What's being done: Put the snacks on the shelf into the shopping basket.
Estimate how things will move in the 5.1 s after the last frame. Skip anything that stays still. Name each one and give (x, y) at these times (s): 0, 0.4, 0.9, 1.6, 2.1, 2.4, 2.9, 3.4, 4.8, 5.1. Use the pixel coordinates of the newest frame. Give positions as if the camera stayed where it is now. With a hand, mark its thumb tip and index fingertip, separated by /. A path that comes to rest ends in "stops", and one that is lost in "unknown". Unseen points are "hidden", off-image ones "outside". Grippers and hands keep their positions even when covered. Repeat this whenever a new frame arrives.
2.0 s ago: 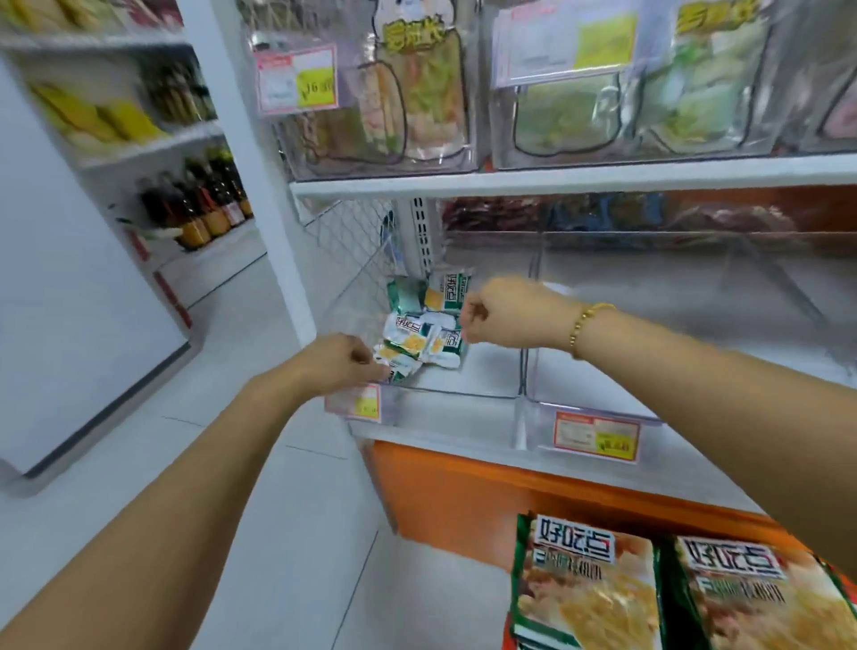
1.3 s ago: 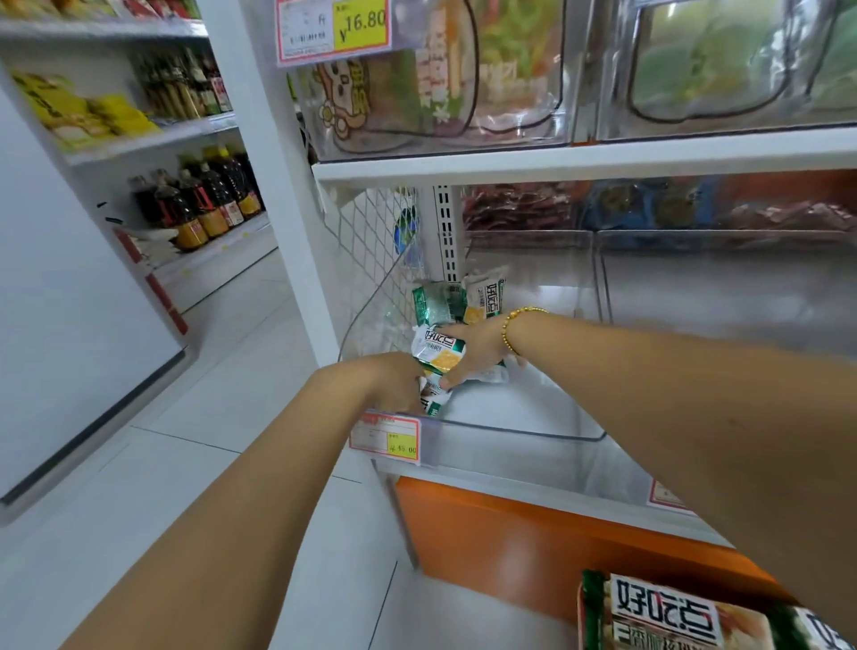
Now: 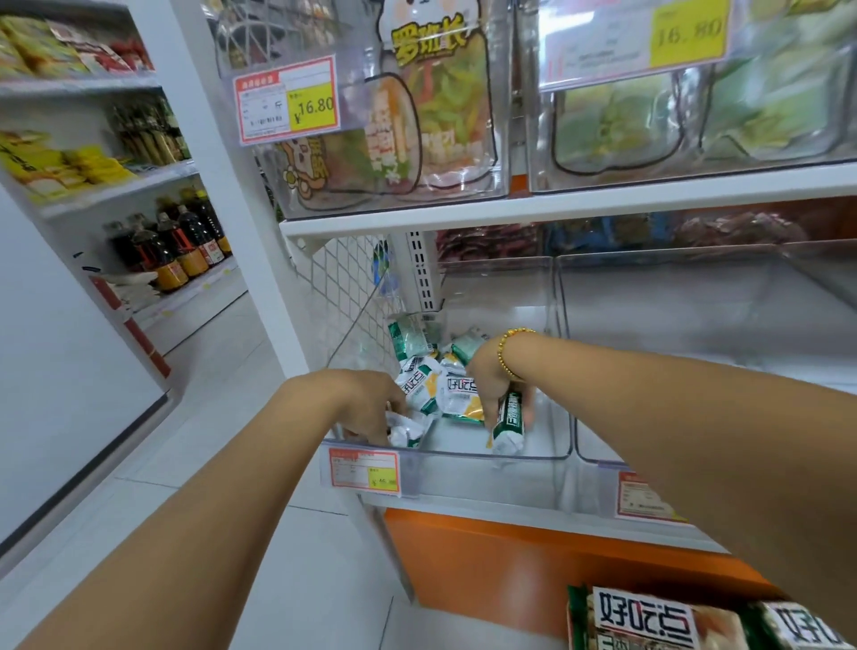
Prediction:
bunch of green-white snack packets: (406, 429) (408, 418) (563, 389) outside hidden hidden hidden hidden hidden hidden
bunch of green-white snack packets: (482, 406) (517, 321) outside outside hidden hidden hidden hidden hidden hidden
bunch of green-white snack packets: (418, 385) (418, 385) (418, 385) (418, 385) (418, 385) (418, 385) (418, 385) (441, 403) outside outside
bunch of green-white snack packets: hidden hidden hidden (498, 373) (498, 373) (498, 373) (498, 373) (502, 389) outside outside
left hand: (386, 443)/(404, 412) (407, 443)/(411, 396) (568, 401)/(575, 353) outside (801, 630)/(772, 631) (437, 432)/(412, 365) (448, 449)/(424, 360) (453, 444)/(448, 365) outside outside
right hand: (489, 405)/(491, 399) (511, 347)/(500, 297) (840, 447)/(827, 364) outside outside (525, 358)/(509, 337) (489, 401)/(467, 329) (500, 413)/(487, 358) outside outside

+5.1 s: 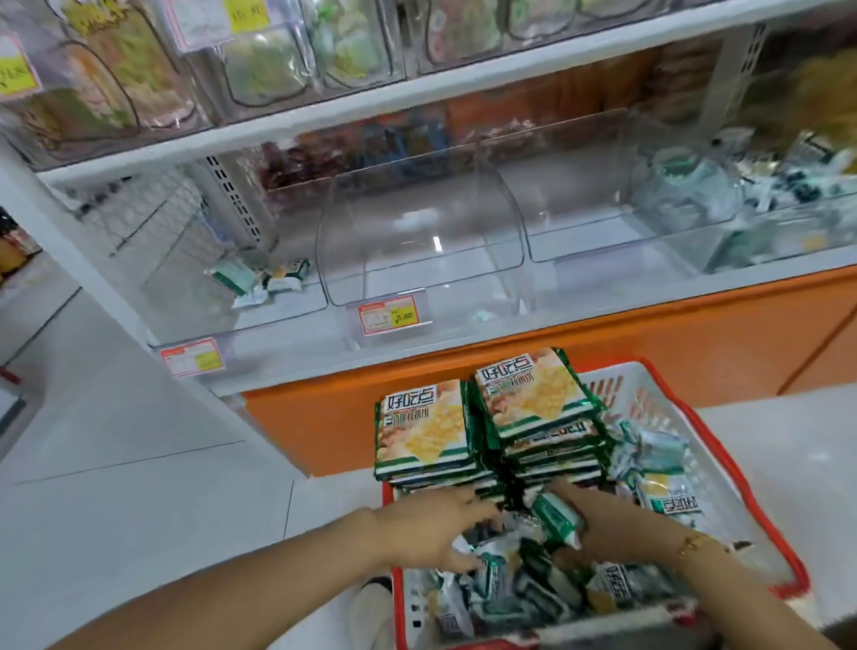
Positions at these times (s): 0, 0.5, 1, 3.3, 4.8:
bunch of green-white snack packets: (240, 280) (240, 280) (240, 280) (255, 297) (591, 535)
bunch of green-white snack packets: (287, 275) (287, 275) (287, 275) (290, 268) (659, 460)
left hand: (481, 559)/(503, 514) (443, 428)/(436, 432) (249, 278)/(236, 247) (275, 308)/(252, 283) (610, 534)/(594, 487)
right hand: (554, 552)/(536, 498) (496, 402)/(500, 405) (294, 241)/(293, 255) (270, 273)/(282, 263) (668, 469)/(662, 446)

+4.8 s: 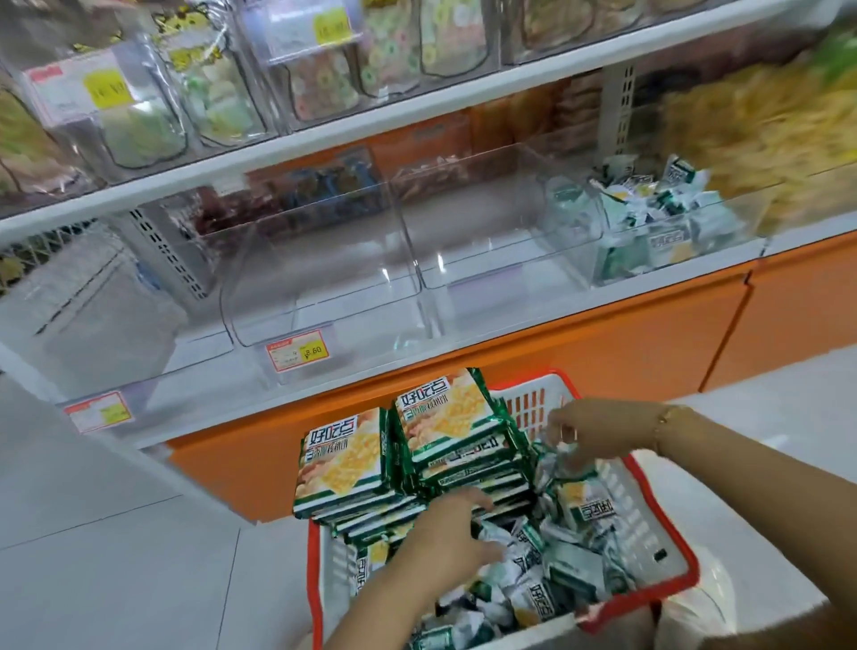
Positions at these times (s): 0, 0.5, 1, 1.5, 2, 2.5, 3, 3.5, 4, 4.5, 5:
bunch of green-white snack packets: hidden (618, 210) (618, 210) (623, 208) (655, 138) (567, 439) hidden hidden hidden hidden hidden
bunch of green-white snack packets: hidden (660, 201) (660, 201) (663, 194) (721, 110) (573, 375) hidden hidden hidden hidden hidden
bunch of green-white snack packets: hidden hidden hidden hidden hidden hidden hidden (637, 174) (637, 174) (629, 176) (665, 124)
bunch of green-white snack packets: hidden hidden hidden hidden hidden hidden hidden (685, 163) (685, 163) (675, 164) (721, 121)
left hand: (508, 544)/(499, 499) (613, 204)/(609, 210) (608, 226)/(636, 179) (604, 232)/(620, 195) (658, 163)/(665, 112) (585, 456)/(561, 422) (582, 370)/(575, 366) (636, 203)/(644, 153) (581, 225)/(606, 173) (580, 211)/(606, 192) (599, 161)/(639, 125)
right hand: (562, 473)/(557, 452) (688, 184)/(701, 170) (677, 223)/(670, 176) (671, 209)/(665, 178) (693, 135)/(706, 89) (554, 389)/(534, 361) (584, 351)/(610, 350) (657, 220)/(657, 178) (625, 224)/(627, 215) (625, 226)/(630, 221) (646, 181)/(643, 174)

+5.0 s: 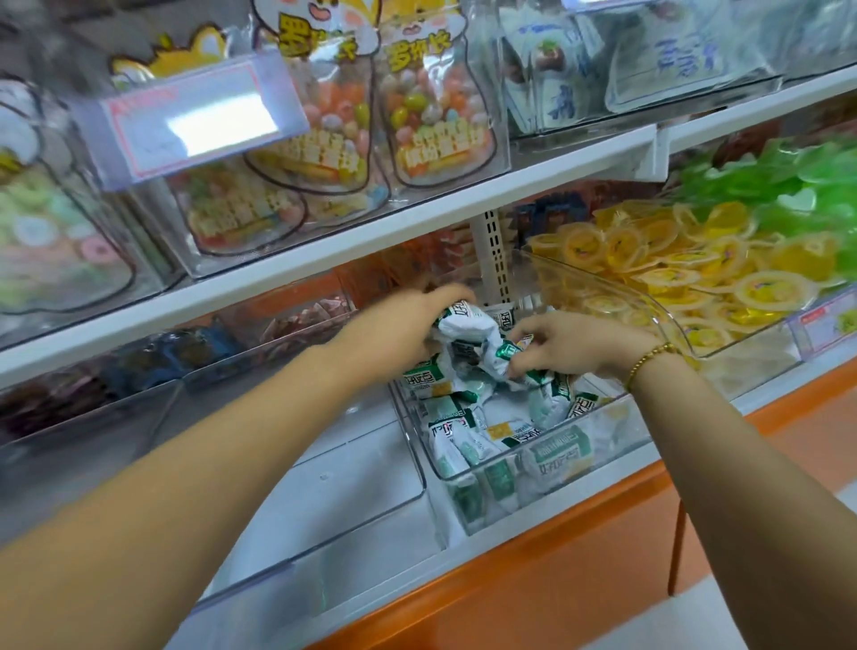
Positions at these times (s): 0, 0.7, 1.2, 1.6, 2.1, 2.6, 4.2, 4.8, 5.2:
bunch of green-white snack packets: (463, 334) hidden outside hidden hidden hidden hidden hidden hidden
bunch of green-white snack packets: (514, 362) hidden outside hidden hidden hidden hidden hidden hidden
bunch of green-white snack packets: hidden hidden hidden hidden (446, 370) (451, 362) outside hidden hidden
bunch of green-white snack packets: hidden hidden (563, 450) (563, 450) (563, 450) (563, 433) outside hidden hidden
left hand: (432, 346)/(473, 298) outside outside outside (448, 393)/(454, 330) (458, 379)/(457, 346) unknown
right hand: (498, 368)/(500, 350) (420, 583)/(421, 533) outside (431, 596)/(494, 597) (537, 437)/(530, 384) (553, 447)/(545, 411) outside outside (497, 395)/(511, 374)

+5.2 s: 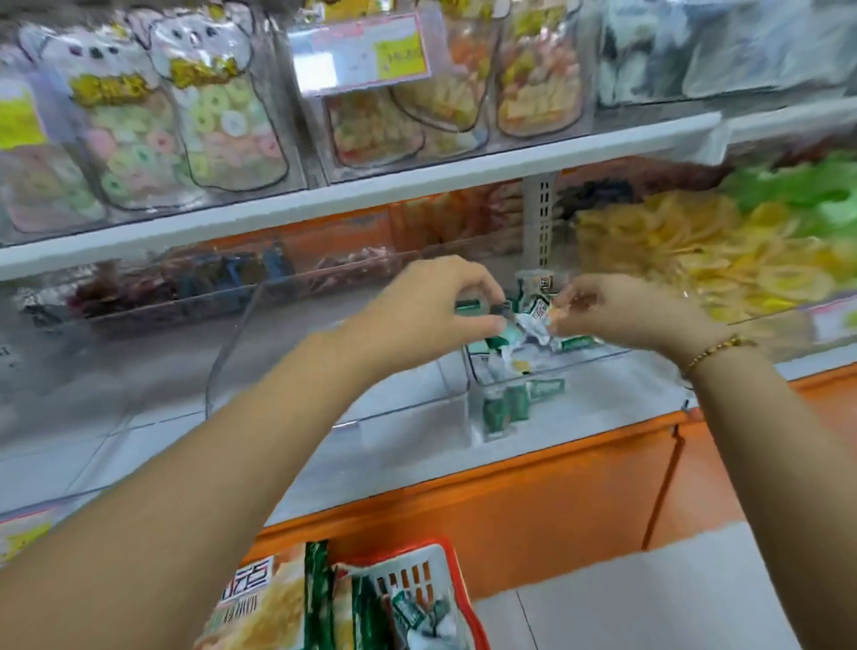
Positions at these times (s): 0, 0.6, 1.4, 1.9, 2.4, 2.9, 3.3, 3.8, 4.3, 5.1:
bunch of green-white snack packets: (503, 406) (503, 406) (496, 374) (513, 391) (530, 301) outside outside hidden hidden hidden
bunch of green-white snack packets: hidden hidden (578, 367) (576, 376) (585, 318) (420, 526) (411, 649) hidden hidden hidden
bunch of green-white snack packets: hidden hidden hidden hidden hidden hidden hidden (468, 312) (468, 312) (490, 319)
left hand: (508, 321)/(504, 300) (484, 390)/(469, 362) (523, 365)/(483, 357) (520, 402)/(497, 357) (540, 341)/(499, 291) outside/(273, 587) outside (483, 305)/(478, 291) (484, 318)/(480, 269) (476, 327)/(481, 302)
right hand: (540, 324)/(552, 313) (505, 392)/(502, 370) (555, 356)/(567, 339) (554, 377)/(557, 358) (557, 317)/(556, 313) (393, 536)/(392, 495) (375, 607)/(391, 591) (539, 298)/(551, 270) (539, 325)/(537, 275) (579, 300)/(540, 284)

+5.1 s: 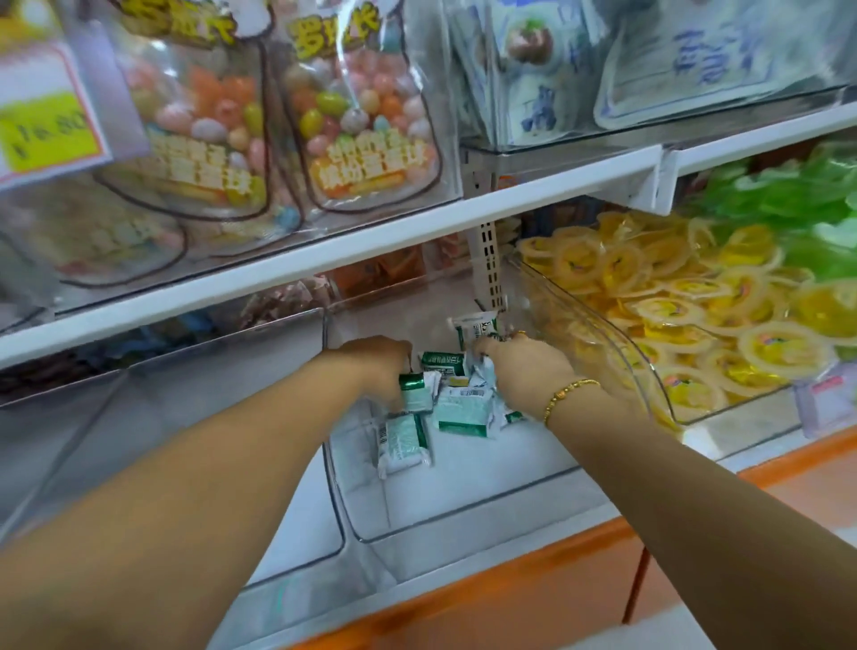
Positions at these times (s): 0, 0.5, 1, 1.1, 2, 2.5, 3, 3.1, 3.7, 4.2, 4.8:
bunch of green-white snack packets: (415, 390) (254, 533) outside outside hidden hidden hidden hidden hidden hidden hidden
bunch of green-white snack packets: (487, 371) (472, 418) outside outside hidden hidden hidden hidden hidden hidden hidden
bunch of green-white snack packets: (403, 444) (403, 444) (403, 444) (403, 444) (403, 444) (411, 443) (445, 379) (453, 374) (455, 360) (233, 526) outside
bunch of green-white snack packets: (465, 409) (465, 409) (465, 409) (465, 409) (465, 409) (473, 428) (482, 435) (479, 434) (485, 423) (429, 402) outside
left hand: (397, 402)/(402, 370) (289, 581)/(232, 501) outside outside (413, 446)/(409, 380) (406, 466)/(399, 415) (428, 394)/(429, 361) (435, 388)/(438, 355) (441, 372)/(438, 340) (234, 594)/(209, 462) outside
right hand: (518, 365)/(473, 342) (444, 421)/(443, 380) outside outside (493, 436)/(475, 375) (484, 446)/(467, 396) (495, 449)/(483, 401) (495, 453)/(483, 407) (510, 439)/(482, 391) (434, 460)/(429, 365) outside

